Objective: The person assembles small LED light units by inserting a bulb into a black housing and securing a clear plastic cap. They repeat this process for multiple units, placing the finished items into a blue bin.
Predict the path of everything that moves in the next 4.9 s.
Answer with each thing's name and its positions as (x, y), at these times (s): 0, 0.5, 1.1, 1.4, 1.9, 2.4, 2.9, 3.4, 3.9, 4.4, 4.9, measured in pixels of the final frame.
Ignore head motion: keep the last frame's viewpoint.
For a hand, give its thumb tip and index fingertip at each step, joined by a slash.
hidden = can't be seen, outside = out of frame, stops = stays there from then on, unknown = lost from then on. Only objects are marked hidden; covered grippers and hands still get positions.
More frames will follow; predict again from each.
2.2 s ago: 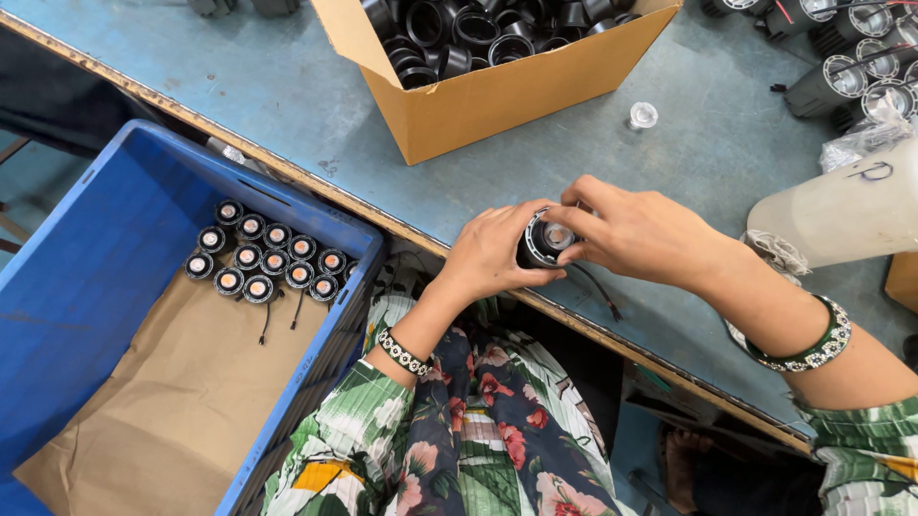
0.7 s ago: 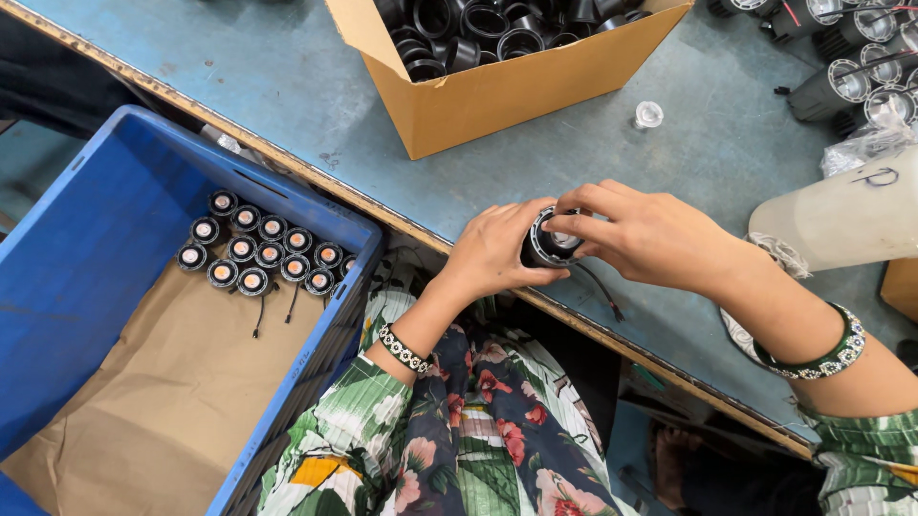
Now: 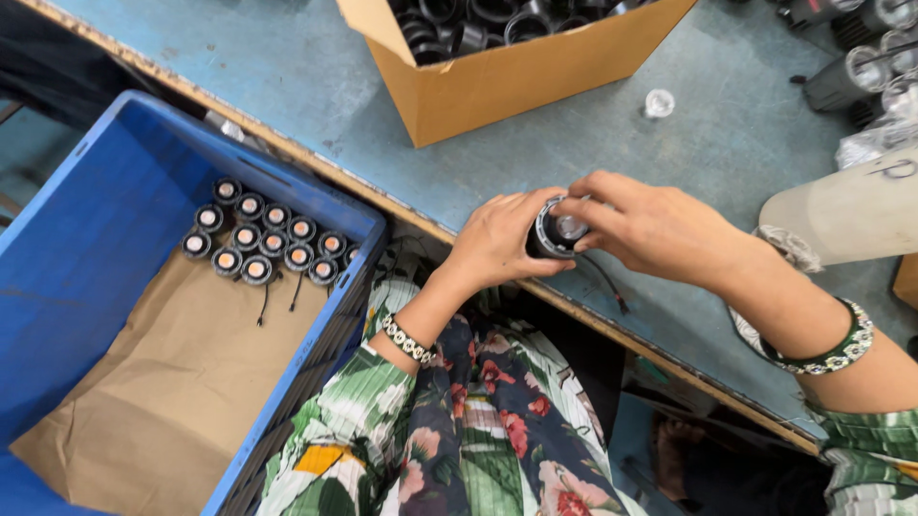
right hand: (585, 248)/(562, 210) (600, 238)/(555, 222) (585, 255)/(558, 210) (579, 252)/(559, 202) (584, 247)/(554, 214) (596, 254)/(556, 218) (585, 247)/(554, 216) (578, 254)/(551, 216) stops

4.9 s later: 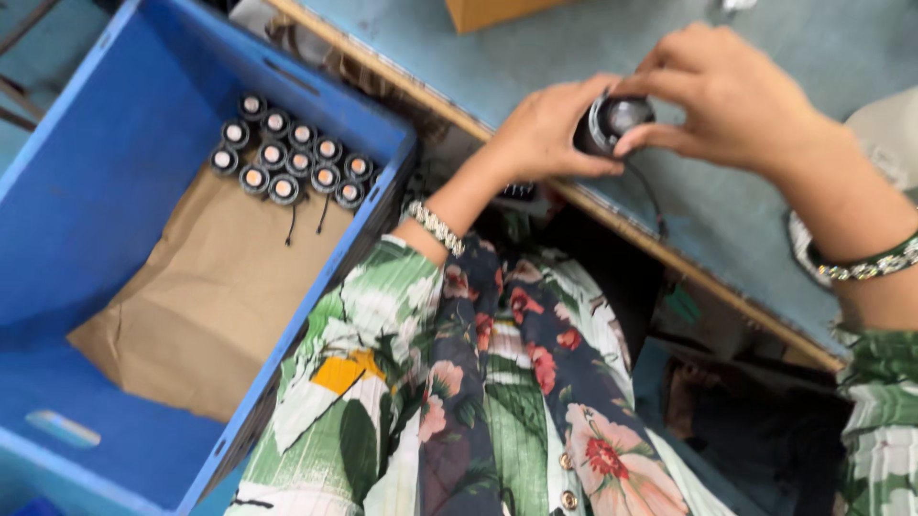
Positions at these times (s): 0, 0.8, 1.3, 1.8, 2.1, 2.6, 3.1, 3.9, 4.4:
black LED light housing with lens cap and wire: (614, 125) (653, 113) (658, 109) (635, 118) (634, 123) (627, 125) (618, 137) (603, 135) (605, 139)
left hand: (619, 170)/(623, 85) (642, 159)/(619, 120) (638, 162)/(638, 88) (623, 165)/(631, 84) (624, 171)/(636, 87) (626, 174)/(632, 88) (616, 182)/(618, 83) (607, 186)/(612, 88) (607, 187)/(617, 91)
right hand: (633, 153)/(621, 95) (660, 129)/(669, 129) (654, 115)/(653, 115) (657, 133)/(645, 80) (653, 137)/(638, 82) (639, 155)/(643, 87) (624, 183)/(630, 97) (624, 162)/(605, 104) (622, 170)/(612, 82)

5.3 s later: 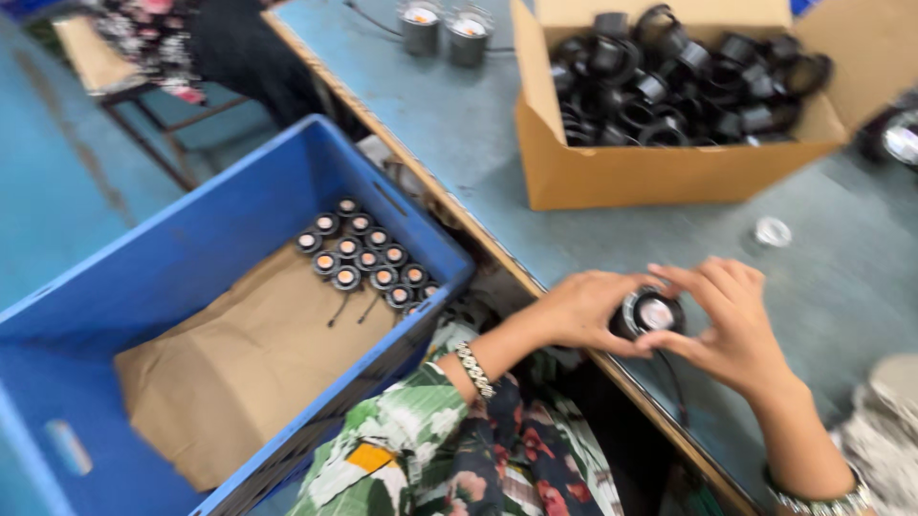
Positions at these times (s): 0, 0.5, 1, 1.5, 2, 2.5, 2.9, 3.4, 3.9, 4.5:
right hand: (644, 343)/(656, 272) (662, 334)/(653, 284) (677, 337)/(658, 292) (655, 329)/(646, 283) (657, 335)/(647, 288) (656, 333)/(659, 288) (661, 337)/(649, 295) (655, 341)/(656, 289) (664, 331)/(647, 295) (659, 343)/(644, 301)

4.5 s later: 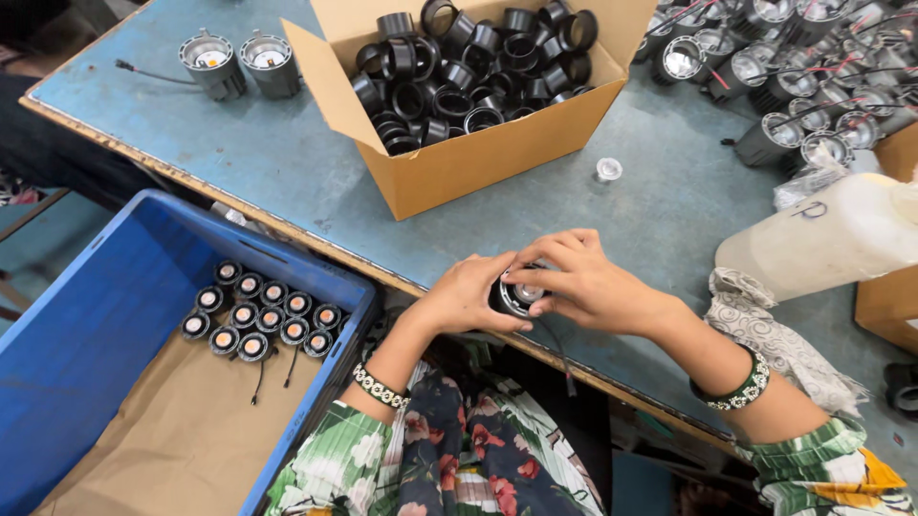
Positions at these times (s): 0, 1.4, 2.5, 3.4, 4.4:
left hand: (524, 328)/(522, 270) (532, 323)/(525, 250) (521, 338)/(535, 263) (532, 327)/(525, 253) (520, 333)/(551, 271)
right hand: (536, 311)/(510, 279) (540, 301)/(516, 273) (535, 317)/(519, 288) (537, 300)/(515, 272) (549, 314)/(534, 285)

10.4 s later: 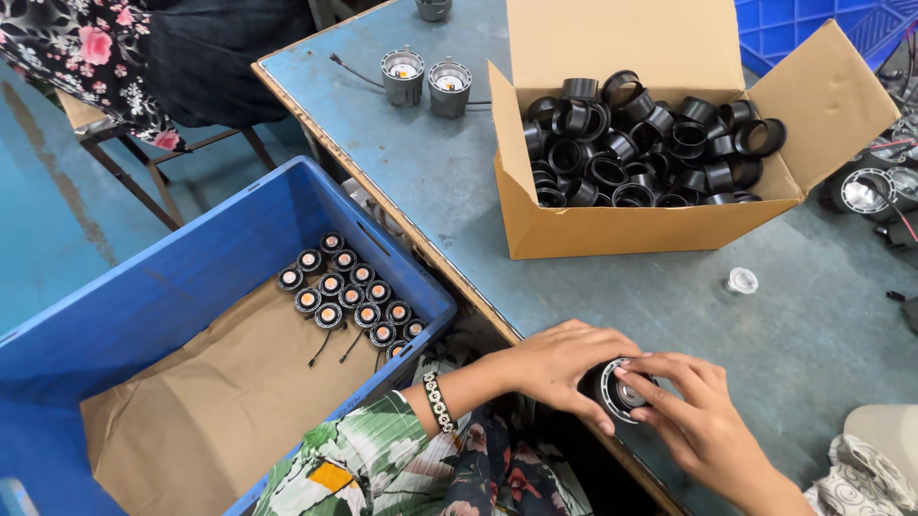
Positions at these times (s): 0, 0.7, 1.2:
black LED light housing with lens cap and wire: (617, 388) (624, 382) (635, 363)
left hand: (606, 437)/(639, 357) (614, 425)/(639, 351) (619, 405)/(649, 339)
right hand: (637, 416)/(624, 374) (636, 407)/(619, 374) (644, 396)/(646, 370)

